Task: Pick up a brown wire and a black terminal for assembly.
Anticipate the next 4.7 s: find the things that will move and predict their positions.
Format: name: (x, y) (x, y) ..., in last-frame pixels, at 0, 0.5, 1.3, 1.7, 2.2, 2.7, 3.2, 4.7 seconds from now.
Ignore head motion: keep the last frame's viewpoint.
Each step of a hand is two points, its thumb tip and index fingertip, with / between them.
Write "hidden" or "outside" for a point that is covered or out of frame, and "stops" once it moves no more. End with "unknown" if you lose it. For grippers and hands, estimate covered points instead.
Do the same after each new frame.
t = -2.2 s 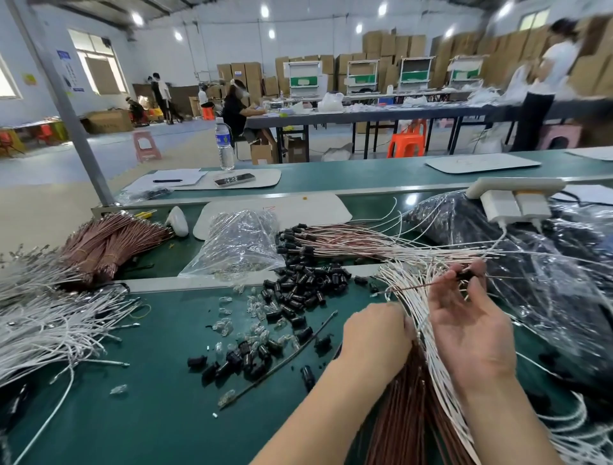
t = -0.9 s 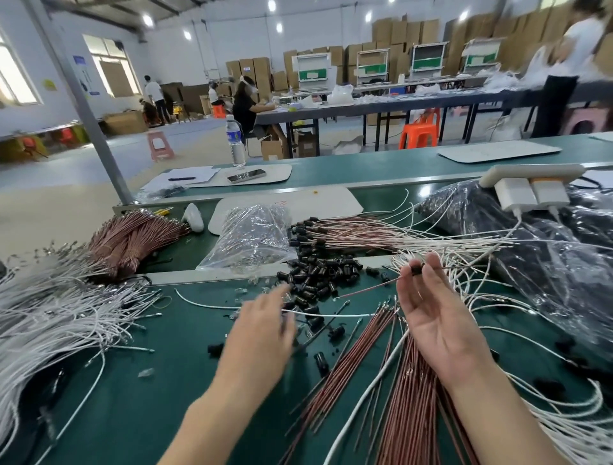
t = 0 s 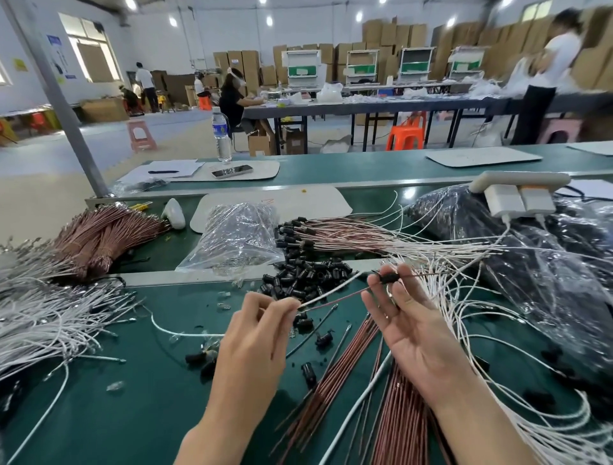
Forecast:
black terminal housing: (389, 277) (381, 280) (370, 285) (366, 287) (337, 303) (316, 320) (284, 307) (321, 306)
brown wire: (369, 288) (363, 291) (356, 296) (354, 298) (329, 313) (320, 320) (333, 294) (395, 300)
white wire: (259, 319) (265, 326) (254, 321) (252, 320) (268, 327) (261, 337) (299, 302) (424, 319)
left hand: (292, 316)/(295, 301) (294, 321)/(298, 307) (285, 316)/(288, 303) (283, 314)/(286, 300) (302, 319)/(306, 307) (315, 324)/(317, 307) (274, 309)/(275, 297) (303, 314)/(303, 297)
right hand: (389, 287)/(391, 266) (382, 289)/(382, 269) (374, 291)/(369, 271) (371, 295)/(366, 274) (343, 312)/(335, 290) (327, 316)/(315, 306) (390, 287)/(376, 279) (342, 296)/(329, 294)

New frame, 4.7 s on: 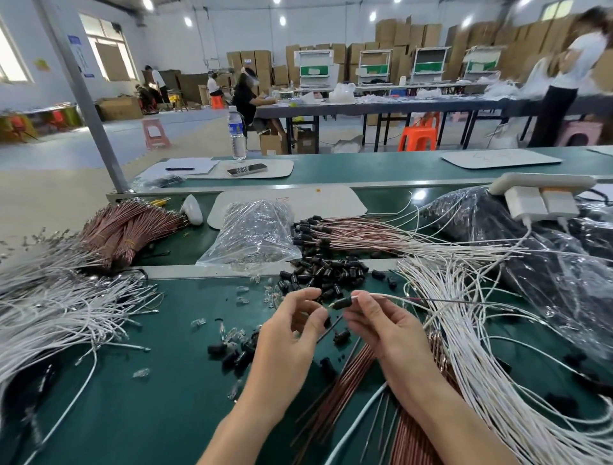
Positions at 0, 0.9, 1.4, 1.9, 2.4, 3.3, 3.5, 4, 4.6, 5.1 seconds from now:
black terminal housing: (341, 303) (338, 306) (325, 315) (368, 305) (364, 307) (370, 307) (369, 308) (364, 310) (374, 305) (368, 310)
brown wire: (417, 299) (409, 300) (391, 298) (400, 303) (401, 305) (408, 304) stops
white wire: (445, 319) (442, 329) (423, 310) (422, 322) (420, 324) (422, 323) (423, 324) (423, 324) (426, 321) (421, 324)
left hand: (323, 310)/(323, 294) (326, 310)/(330, 310) (323, 311)/(327, 317) (327, 315)/(335, 315) (319, 313)/(328, 312) (319, 315)/(332, 309) (330, 312)/(341, 315) (329, 321)/(335, 321) (330, 316)/(339, 318) (327, 314)/(337, 320)
right hand: (363, 294)/(349, 292) (356, 299)/(344, 298) (361, 293)/(349, 291) (347, 308)/(345, 287) (340, 311)/(338, 291) (346, 309)/(337, 300) (345, 310)/(336, 301) (337, 315)/(333, 300) (349, 307)/(344, 299) (339, 314)/(337, 308)

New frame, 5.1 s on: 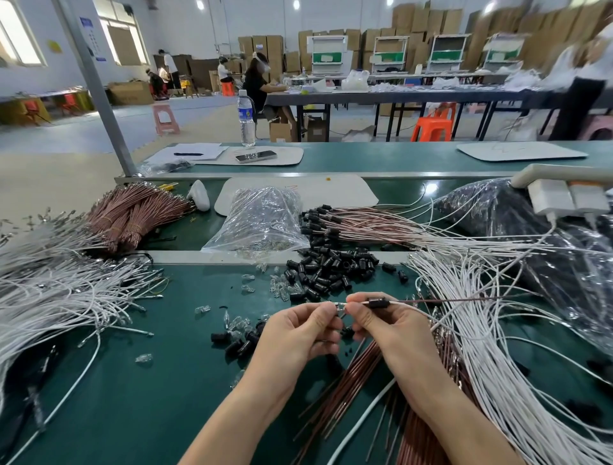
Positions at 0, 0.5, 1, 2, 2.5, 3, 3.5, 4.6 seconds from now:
black terminal housing: (378, 304) (378, 302) (380, 299) (400, 300) (399, 298) (393, 302) stops
brown wire: (421, 301) (424, 300) (414, 294) (440, 301) (437, 301) (425, 301) stops
white wire: (436, 321) (439, 320) (443, 320) (451, 318) (450, 317) (444, 319) stops
left hand: (335, 307)/(346, 314) (336, 307)/(340, 314) (338, 310)/(339, 319) (287, 286)/(282, 282) (323, 286)/(329, 291) (330, 311)/(341, 299) (333, 311)/(344, 300) (335, 318)/(346, 304)
right hand: (347, 308)/(346, 301) (351, 304)/(340, 298) (347, 304)/(338, 309) (366, 297)/(352, 300) (364, 294)/(352, 295) (360, 298)/(346, 300) (358, 299)/(344, 303) (356, 304)/(345, 303)

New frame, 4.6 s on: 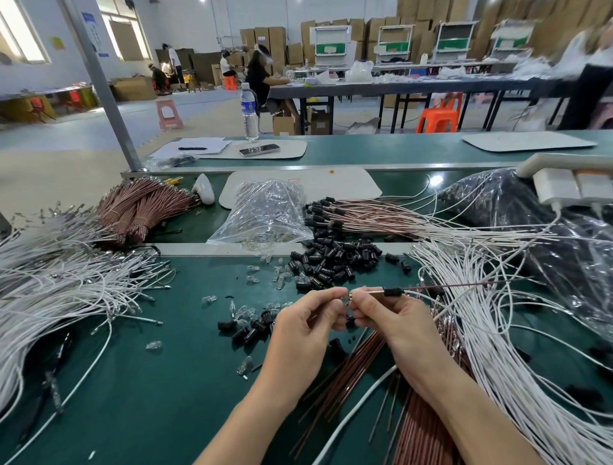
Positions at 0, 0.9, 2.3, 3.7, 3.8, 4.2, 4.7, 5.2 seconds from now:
black terminal housing: (393, 292) (391, 295) (352, 294) (324, 297) (326, 292) (342, 291) (340, 291) (303, 268)
brown wire: (421, 288) (418, 291) (413, 296) (416, 293) (416, 292) (421, 289) (418, 291) (412, 299)
left hand: (338, 306)/(348, 291) (343, 306)/(346, 295) (340, 302)/(345, 289) (337, 296)/(328, 321) (339, 296)/(335, 310) (333, 295)/(337, 285) (340, 295)/(336, 277) (326, 293)/(328, 301)
right hand: (358, 292)/(347, 291) (356, 296)/(343, 298) (361, 278)/(343, 293) (357, 284)/(342, 290) (361, 281)/(344, 285) (358, 289)/(350, 282) (351, 292)/(349, 286) (339, 302)/(336, 298)

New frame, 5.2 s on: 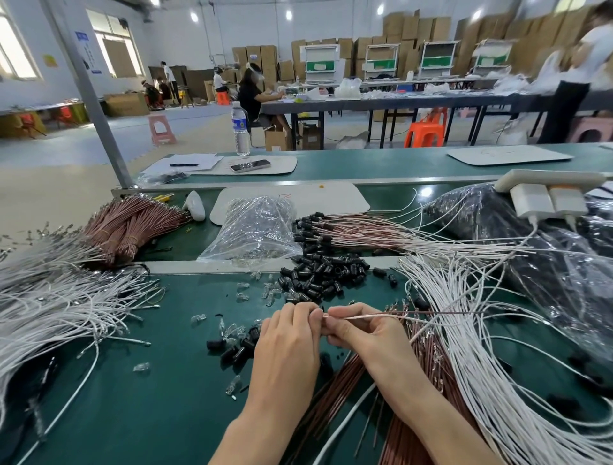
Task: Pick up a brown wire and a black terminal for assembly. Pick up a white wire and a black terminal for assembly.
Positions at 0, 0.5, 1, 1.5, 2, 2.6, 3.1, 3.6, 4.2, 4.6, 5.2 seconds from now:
black terminal housing: (291, 286) (253, 263) (214, 240) hidden hidden hidden hidden hidden hidden hidden hidden
brown wire: (397, 314) (326, 273) (309, 218) hidden hidden hidden hidden hidden hidden hidden hidden
white wire: (421, 322) (362, 277) (365, 213) hidden hidden hidden hidden hidden hidden hidden hidden
brown wire: hidden hidden hidden hidden hidden (298, 298) (240, 287) (269, 292) (276, 297) stops
left hand: (314, 309)/(317, 317) (258, 288)/(276, 299) (233, 225)/(241, 230) (334, 244)/(332, 242) (357, 357)/(345, 347) (271, 259)/(276, 259) (258, 279)/(259, 277) (292, 290)/(293, 285) (298, 296)/(299, 293) (297, 294)/(302, 293) (293, 294)/(296, 288)
right hand: (327, 319)/(323, 315) (382, 286)/(370, 277) (394, 209)/(385, 198) (408, 218)/(403, 217) (407, 255)/(396, 252) (387, 270)/(380, 259) (336, 282)/(339, 261) (357, 282)/(347, 273) (365, 281)/(354, 271) (358, 287)/(348, 275) (356, 288)/(346, 275)

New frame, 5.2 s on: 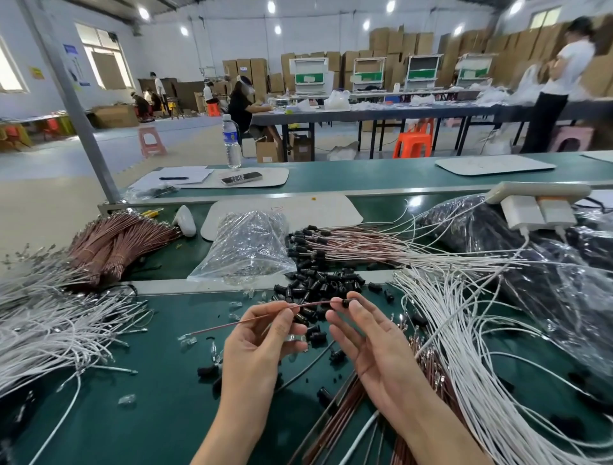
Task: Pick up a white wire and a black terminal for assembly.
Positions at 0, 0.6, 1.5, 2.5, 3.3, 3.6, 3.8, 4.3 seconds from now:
brown wire: (268, 314) (305, 317) (457, 291) (471, 284) (411, 284) (409, 291) (407, 295) (379, 299)
black terminal housing: (347, 303) (331, 314) (464, 287) (464, 285) (393, 298) (392, 297) (394, 295) (361, 301)
white wire: hidden hidden hidden (390, 274) (240, 329) (239, 349) (235, 351) (231, 352)
left hand: (288, 316)/(290, 309) (301, 321)/(300, 308) (398, 309)/(392, 320) (362, 234)/(368, 251) (295, 325)/(311, 306) (308, 351)/(316, 340) (305, 331)/(310, 320) (303, 327)/(305, 314)
right hand: (352, 307)/(342, 293) (332, 319)/(324, 304) (465, 290)/(463, 270) (466, 285)/(465, 268) (401, 291)/(386, 281) (399, 296)/(389, 278) (399, 298)/(392, 277) (368, 309)/(358, 287)

